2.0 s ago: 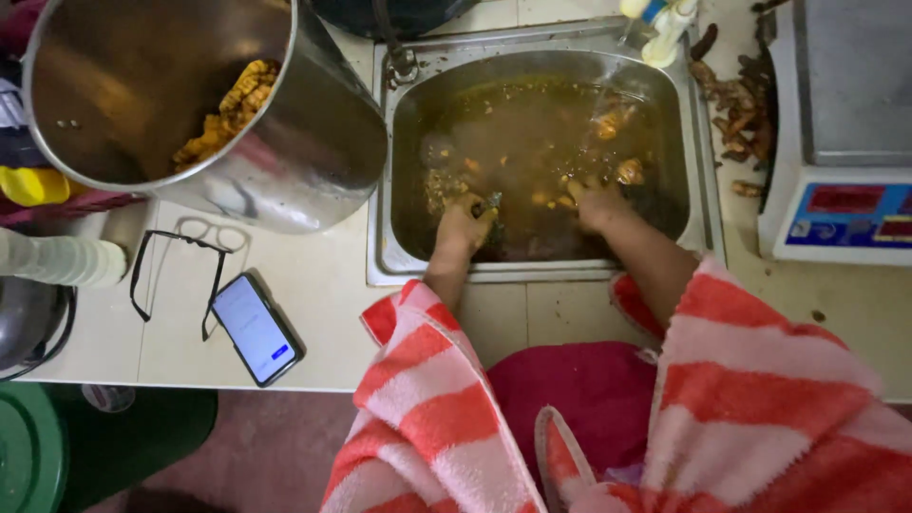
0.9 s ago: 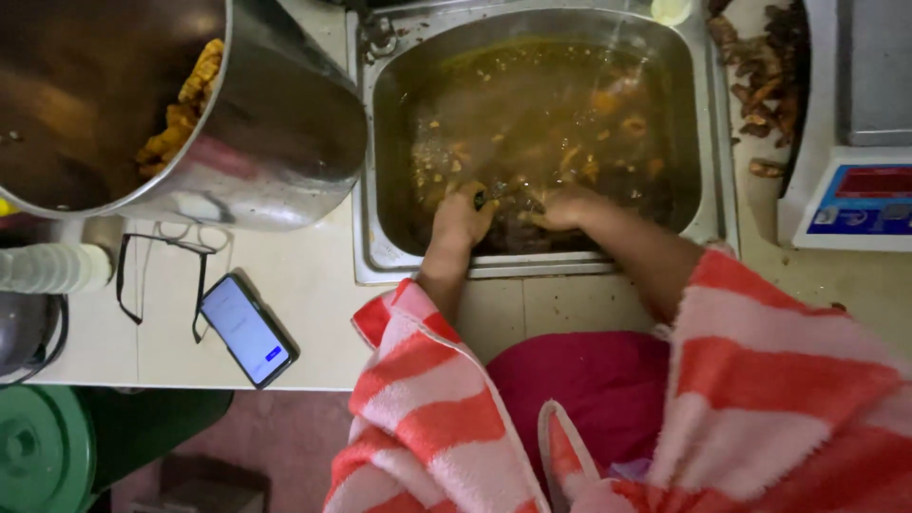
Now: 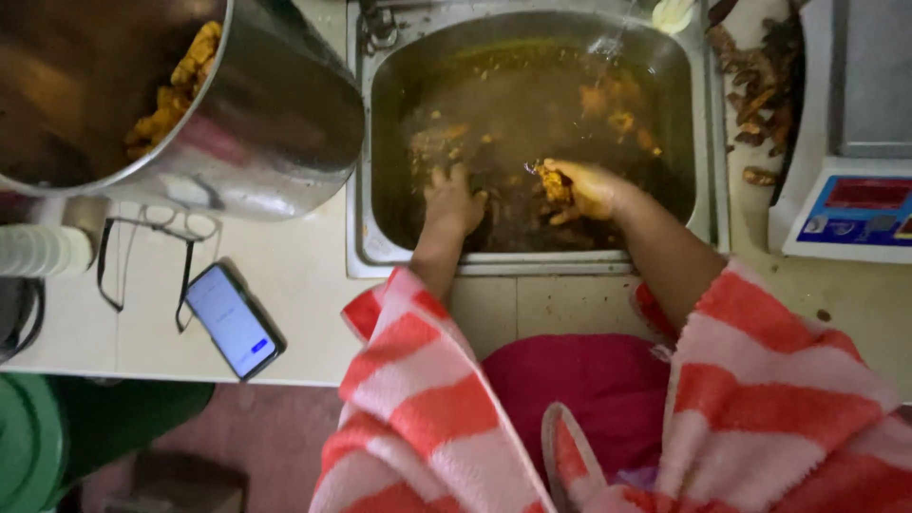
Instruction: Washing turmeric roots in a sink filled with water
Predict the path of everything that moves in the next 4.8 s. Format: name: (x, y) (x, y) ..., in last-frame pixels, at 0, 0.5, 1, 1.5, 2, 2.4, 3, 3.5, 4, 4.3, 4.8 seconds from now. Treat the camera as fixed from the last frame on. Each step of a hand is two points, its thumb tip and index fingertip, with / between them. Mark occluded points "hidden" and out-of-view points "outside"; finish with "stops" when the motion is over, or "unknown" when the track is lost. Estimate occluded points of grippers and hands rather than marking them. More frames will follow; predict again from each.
steel wool scrubber: (480, 197) (481, 185) (481, 172) (481, 159) (487, 130) (493, 101) (506, 119) (514, 130) (573, 165) hidden hidden
knobby orange turmeric root: (553, 182) (564, 176) (543, 195) (557, 168) (549, 191) (561, 174) (577, 184) (571, 151) (565, 164) (562, 170) (558, 180)
left hand: (482, 191)/(461, 172) (569, 170)/(560, 162) (541, 153)/(528, 133) (495, 167)/(484, 153) (558, 134)/(535, 125) (509, 93)/(492, 81) (573, 172)/(567, 161) (515, 121)/(506, 120) (588, 178)/(572, 154) (599, 163)/(582, 161) (557, 139)/(542, 133)
right hand: (546, 163)/(538, 174) (541, 154)/(533, 162) (545, 168)/(532, 161) (566, 137)/(543, 140) (554, 142)/(538, 164) (556, 147)/(535, 142) (554, 151)/(557, 168) (574, 134)/(552, 121) (563, 138)/(551, 143) (564, 138)/(565, 152) (555, 157)/(550, 159)

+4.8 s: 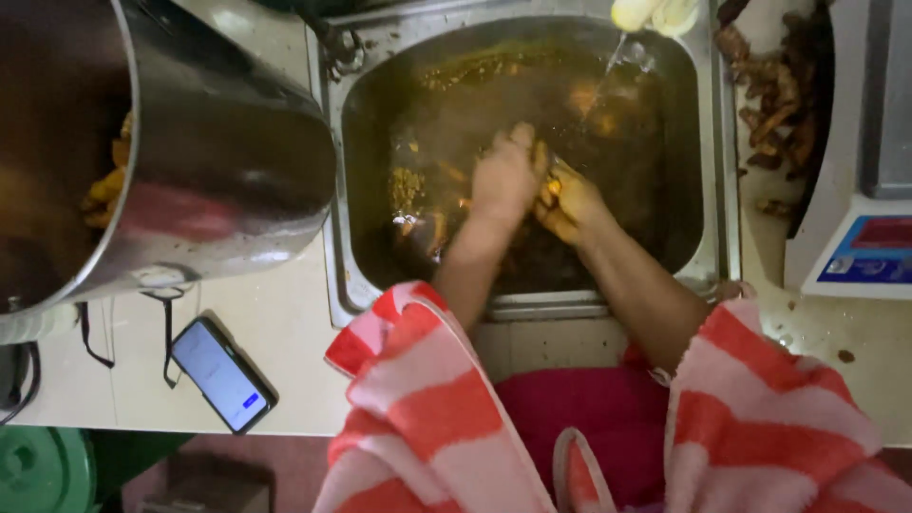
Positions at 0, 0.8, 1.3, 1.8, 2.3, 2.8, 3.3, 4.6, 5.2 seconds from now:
steel wool scrubber: hidden hidden (493, 118) (552, 145) (502, 127) (553, 144) (488, 139) (531, 143) (529, 164)
knobby orange turmeric root: (550, 188) (554, 171) (533, 169) (554, 169) (545, 185) (555, 171) stops
left hand: (545, 151)/(529, 143) (555, 157)/(538, 151) (502, 108)/(491, 100) (558, 153)/(546, 137) (509, 124)/(487, 114) (558, 151)/(545, 137) (497, 141)/(477, 139) (527, 142)/(515, 128) (518, 143)/(508, 134)
right hand: (546, 163)/(540, 166) (547, 160)/(536, 169) (540, 155)/(522, 153) (549, 157)/(540, 180) (547, 151)/(536, 190) (549, 158)/(538, 187) (566, 145)/(548, 166) (547, 141)/(540, 148) (559, 151)/(542, 161)

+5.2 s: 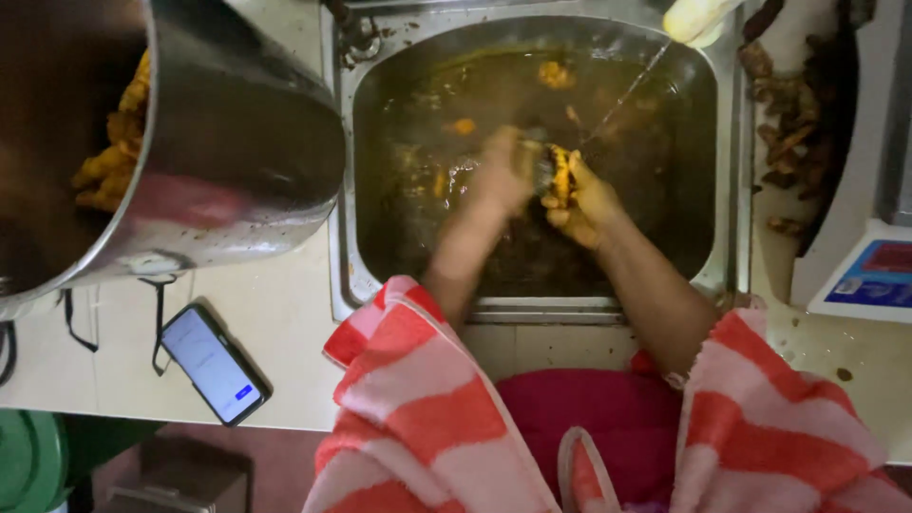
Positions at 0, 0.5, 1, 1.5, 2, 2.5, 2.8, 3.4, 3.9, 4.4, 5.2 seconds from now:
steel wool scrubber: (539, 165) (521, 157) (505, 150) (490, 143) (489, 138) (488, 133) (487, 130) (574, 144) (491, 150) (570, 150) (516, 143)
knobby orange turmeric root: (561, 177) (558, 183) (555, 188) (563, 183) (562, 192) (565, 185) (567, 180) (570, 199) (577, 175) (581, 191) (578, 180)
left hand: (530, 143)/(519, 133) (577, 172)/(557, 159) (546, 134)/(527, 125) (497, 160)/(480, 146) (543, 143)/(526, 138) (568, 178)/(561, 175) (508, 149)/(474, 128) (569, 157)/(554, 143) (503, 172)/(480, 138) (573, 162)/(555, 144) (588, 186)/(587, 183)
right hand: (570, 154)/(553, 163) (564, 147)/(550, 163) (556, 162)/(543, 155) (571, 162)/(551, 157) (560, 164)/(551, 158) (563, 172)/(556, 165) (574, 153)/(551, 158) (567, 175)/(569, 188) (578, 154)/(564, 160) (577, 173)/(582, 183) (577, 164)/(569, 164)

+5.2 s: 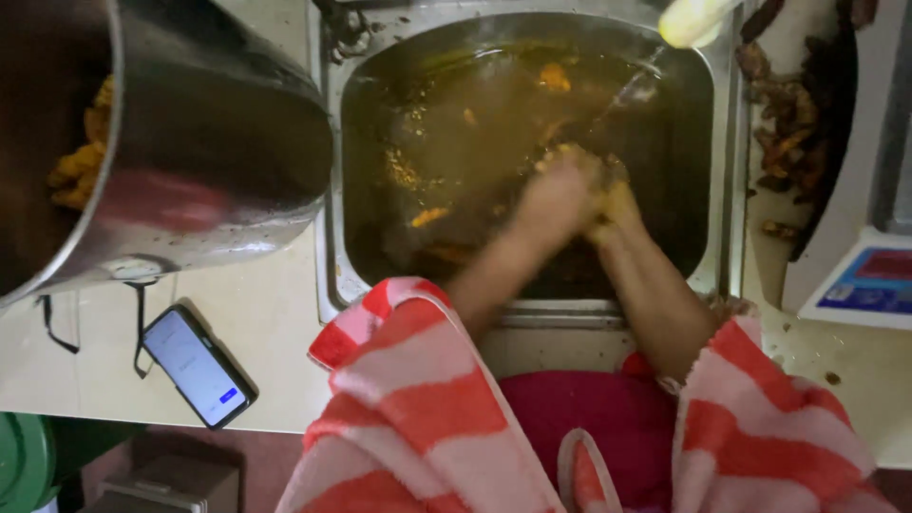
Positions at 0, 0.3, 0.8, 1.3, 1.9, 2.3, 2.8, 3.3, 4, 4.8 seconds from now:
steel wool scrubber: (513, 143) (494, 140) (568, 140) (596, 171) (499, 142) (560, 130) (490, 134) (571, 149) (568, 171) (505, 147)
left hand: (585, 187)/(583, 185) (503, 160)/(476, 125) (573, 149)/(550, 141) (584, 198)/(579, 193) (513, 148)/(494, 143) (567, 133)/(547, 127) (509, 147)/(468, 124) (572, 167)/(556, 153) (569, 179)/(567, 160) (522, 153)/(502, 133)
right hand: (574, 165)/(566, 165) (577, 156)/(563, 155) (576, 167)/(570, 173) (568, 175)/(567, 181) (570, 165)/(554, 160) (572, 157)/(571, 176) (567, 164)/(545, 162) (572, 162)/(563, 171) (542, 197)/(540, 185) (589, 153)/(560, 163)

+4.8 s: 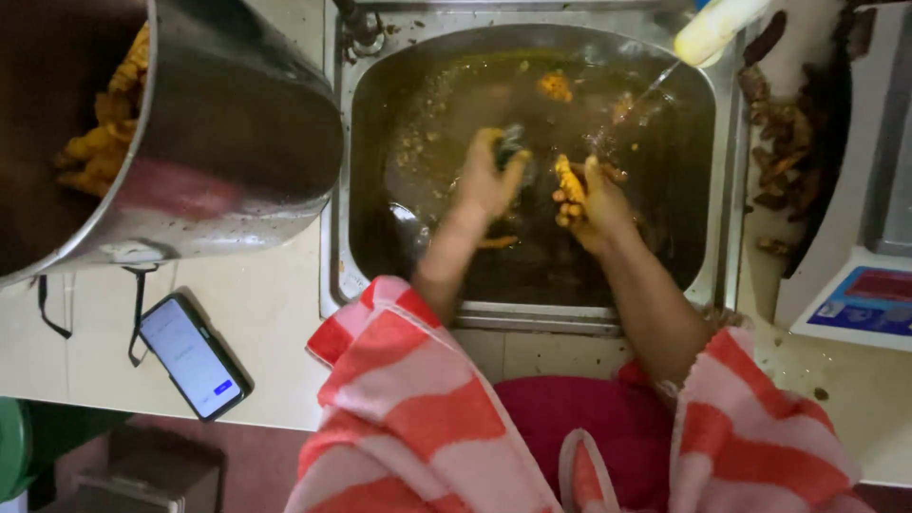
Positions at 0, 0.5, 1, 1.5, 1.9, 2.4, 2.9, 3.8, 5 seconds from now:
steel wool scrubber: (509, 147) (589, 151) (514, 155) (543, 110) (575, 179) hidden hidden (509, 180) (579, 169)
knobby orange turmeric root: (570, 187) (581, 199) (569, 180) (576, 177) (590, 174) (581, 168) (578, 167) (579, 168) (585, 193)
left hand: (525, 153)/(505, 133) (595, 164)/(583, 142) (524, 164)/(510, 148) (555, 123)/(530, 102) (584, 189)/(584, 159) (520, 178)/(530, 165) (570, 183)/(550, 161) (520, 197)/(514, 173) (576, 216)/(566, 151)
right hand: (590, 157)/(561, 165) (571, 175)/(567, 175) (578, 152)/(563, 170) (591, 154)/(573, 168) (592, 153)/(566, 156) (602, 154)/(571, 157) (593, 156)/(582, 158) (607, 150)/(605, 135) (562, 158)/(561, 171)

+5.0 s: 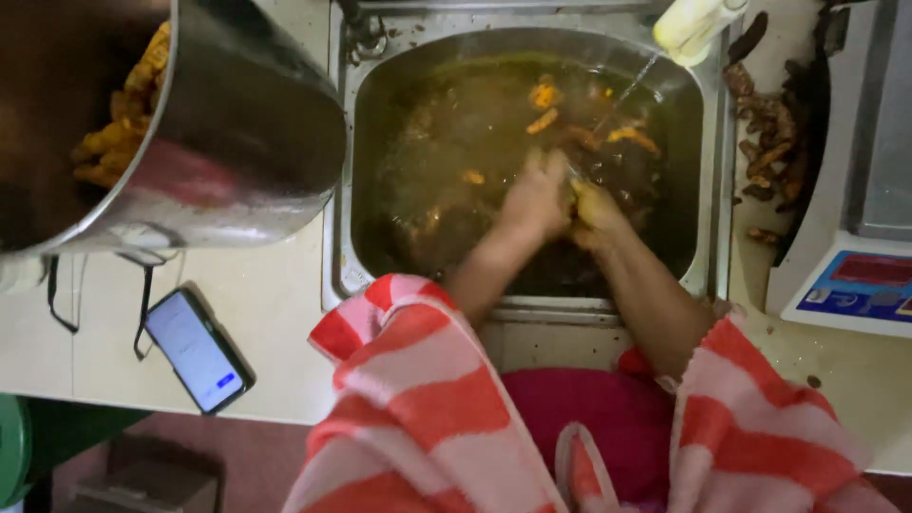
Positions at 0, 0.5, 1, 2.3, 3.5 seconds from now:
steel wool scrubber: (571, 174) (534, 159) (573, 208) (553, 183) (533, 192)
knobby orange turmeric root: (577, 197) (557, 193) (573, 180) (566, 189) (571, 193)
left hand: (569, 219)/(558, 156) (530, 178)/(535, 136) (573, 226)/(577, 197) (545, 202)/(546, 175) (540, 196)/(543, 179)
right hand: (554, 163)/(553, 175) (553, 174)/(552, 189) (566, 161)/(554, 170) (566, 161)/(553, 159) (572, 169)/(555, 177)

